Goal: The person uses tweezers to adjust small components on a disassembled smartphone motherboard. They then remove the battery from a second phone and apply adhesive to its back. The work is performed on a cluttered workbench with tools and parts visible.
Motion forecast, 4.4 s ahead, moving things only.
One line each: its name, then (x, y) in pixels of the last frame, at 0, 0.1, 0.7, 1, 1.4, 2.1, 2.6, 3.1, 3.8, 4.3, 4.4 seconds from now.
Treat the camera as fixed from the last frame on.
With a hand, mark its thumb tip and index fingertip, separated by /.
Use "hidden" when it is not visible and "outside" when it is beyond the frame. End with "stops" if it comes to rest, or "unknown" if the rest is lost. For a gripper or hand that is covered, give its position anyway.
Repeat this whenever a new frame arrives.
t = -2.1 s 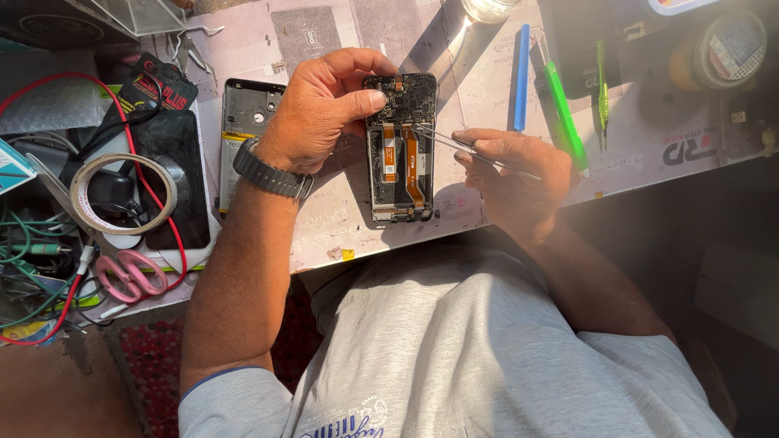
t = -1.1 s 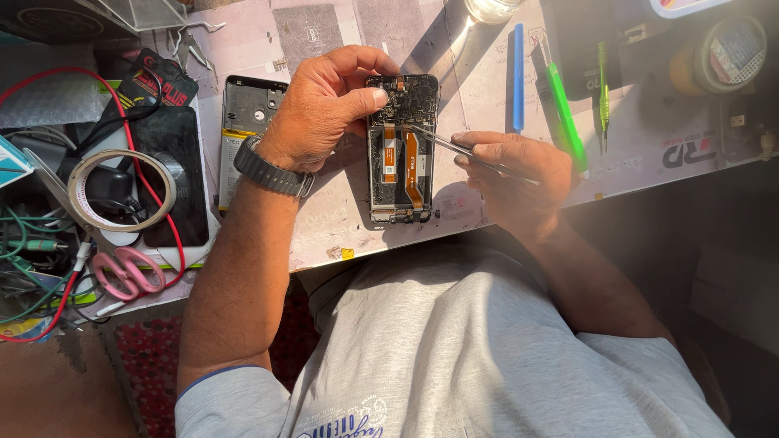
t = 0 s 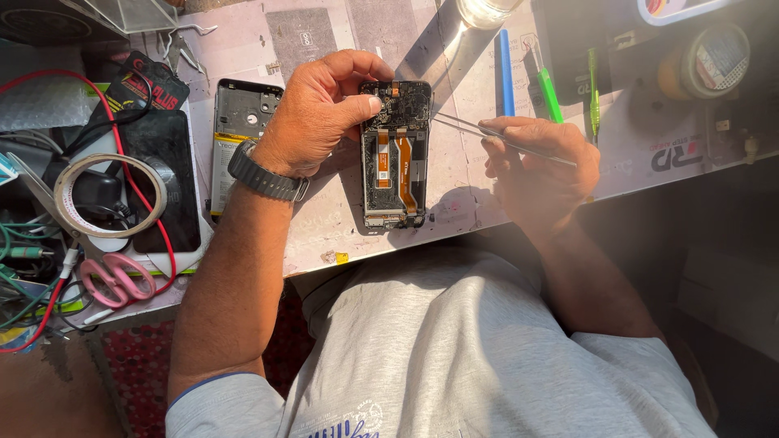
metal tweezers: (503, 140) (502, 139) (499, 138) (502, 137) (505, 135) (516, 94) (513, 90) stops
left hand: (379, 102)/(392, 71) (378, 101)/(391, 73) (362, 93)/(384, 73) (373, 97)/(387, 69) stops
right hand: (491, 138)/(512, 132) (490, 139)/(509, 129) (486, 135)/(504, 127) (490, 136)/(507, 128) (493, 135)/(511, 128) (517, 87)/(535, 85) (512, 83)/(528, 80) stops

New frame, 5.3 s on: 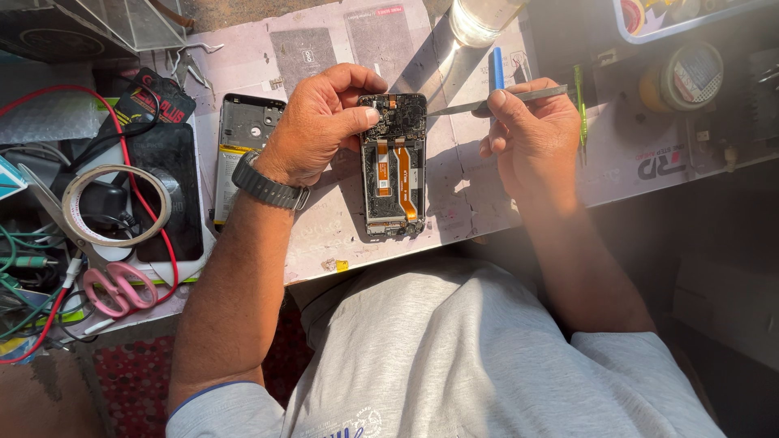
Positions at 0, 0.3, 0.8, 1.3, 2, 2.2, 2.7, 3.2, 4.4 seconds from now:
opened smartphone with motherboard and orange flex cables: (394, 164) (395, 163) (400, 161) (399, 162) (399, 164) (398, 165) (396, 165) (392, 166) (380, 179)
metal tweezers: (498, 102) (498, 103) (501, 102) (501, 102) (505, 113) (494, 109) (493, 117) (480, 128) (477, 161)
blue plastic pry tool: (497, 85) (516, 75) stops
left hand: (373, 116)/(385, 86) (369, 123)/(386, 84) (363, 138)/(386, 87) (383, 123)/(388, 86) (385, 124)/(388, 87) (384, 125)/(387, 89) (383, 126)/(387, 90) (383, 124)/(386, 95) (370, 129)/(378, 100)
right hand: (499, 96)/(509, 95) (501, 95)/(511, 98) (503, 94)/(512, 96) (500, 95)/(511, 98) (499, 106)/(517, 103) (484, 105)/(504, 102) (477, 111)/(495, 109) (459, 132)/(482, 124) (461, 173)/(481, 167)

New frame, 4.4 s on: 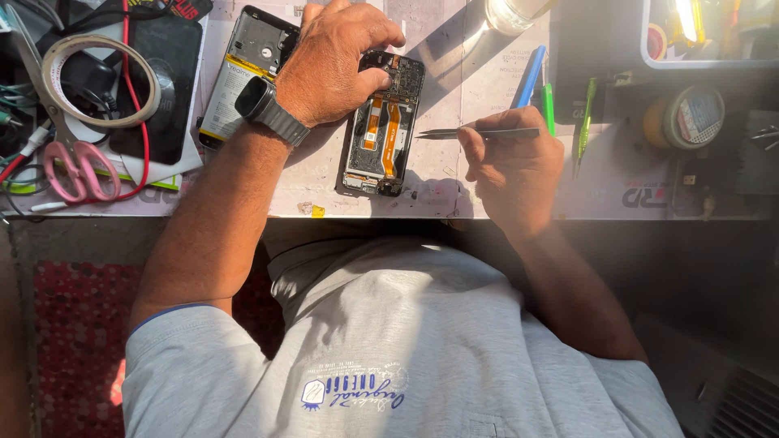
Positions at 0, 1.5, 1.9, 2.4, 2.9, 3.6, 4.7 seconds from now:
opened smartphone with motherboard and orange flex cables: (381, 125) (363, 101) (360, 99) (361, 110) (365, 112) (379, 95) (381, 91)
metal tweezers: (477, 134) (451, 77) (435, 57) (447, 93) (458, 126) (458, 126) hidden
left hand: (384, 73)/(399, 43) (366, 104)/(353, 68) (372, 117)/(344, 67) (348, 186)/(334, 133) (346, 181)/(334, 84) (360, 67)/(377, 41) (370, 66)/(375, 42)
right hand: (461, 132)/(481, 130) (430, 69)/(441, 42) (414, 56)/(413, 36) (393, 61)/(393, 47) (398, 70)/(407, 51) (402, 48)/(405, 35) (388, 75)/(400, 34)

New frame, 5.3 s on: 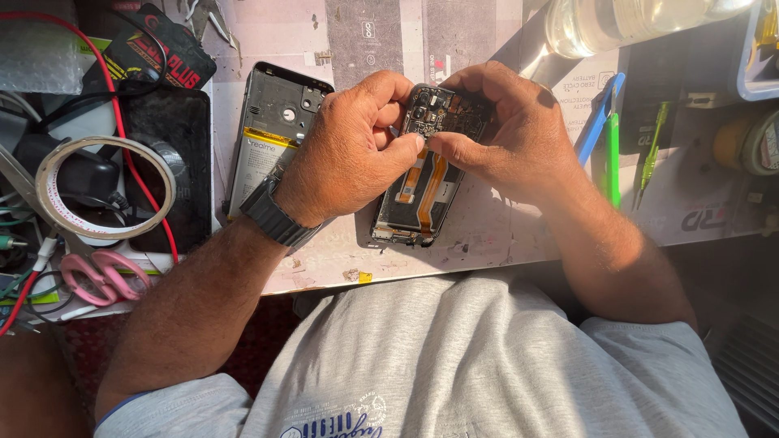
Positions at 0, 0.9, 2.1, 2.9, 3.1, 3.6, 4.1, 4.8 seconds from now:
opened smartphone with motherboard and orange flex cables: (428, 167) (428, 167) (429, 168) (428, 173) (426, 173) (418, 186) (420, 183) (425, 164)

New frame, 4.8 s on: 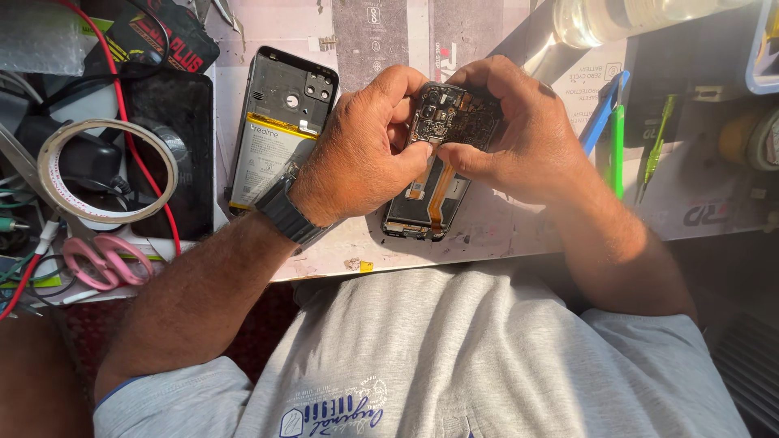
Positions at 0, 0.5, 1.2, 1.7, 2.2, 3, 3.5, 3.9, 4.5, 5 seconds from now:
left hand: (422, 143)/(429, 100) (426, 140)/(430, 104) (425, 141)/(427, 110) (425, 140)/(426, 113) (425, 141)/(424, 116) (423, 151)/(434, 101) stops
right hand: (441, 157)/(456, 86) (440, 157)/(454, 93) (444, 149)/(453, 100) (443, 150)/(452, 107) (442, 153)/(450, 108) (451, 153)/(454, 90) (450, 148)/(458, 133) (445, 151)/(451, 143) (452, 148)/(460, 136) (458, 137)/(509, 70)

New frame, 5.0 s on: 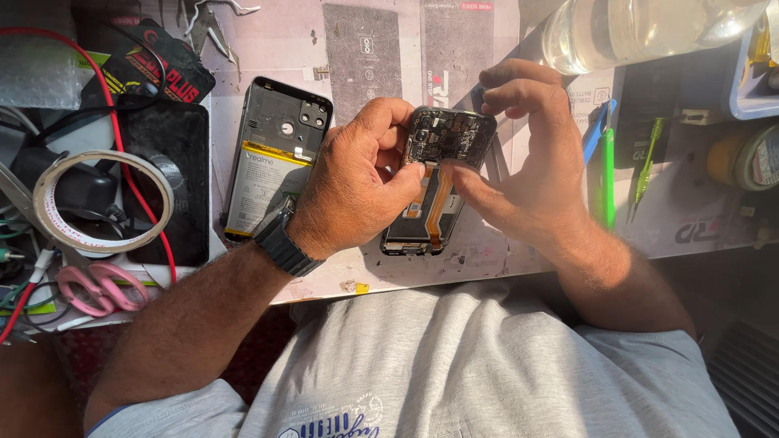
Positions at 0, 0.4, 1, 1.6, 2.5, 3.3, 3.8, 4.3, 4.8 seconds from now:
left hand: (419, 165)/(419, 126) (420, 167)/(419, 128) (419, 170)/(419, 132) (421, 170)/(420, 131) (424, 166)/(422, 134) (423, 170)/(423, 136) (424, 171)/(422, 138) (424, 171)/(422, 140) (425, 173)/(422, 145)
right hand: (448, 160)/(495, 99) (434, 172)/(471, 101) (435, 175)/(466, 110) (436, 174)/(470, 113) (444, 176)/(468, 112) (441, 176)/(461, 116) (446, 181)/(460, 115) (442, 177)/(456, 117) (441, 180)/(454, 122)

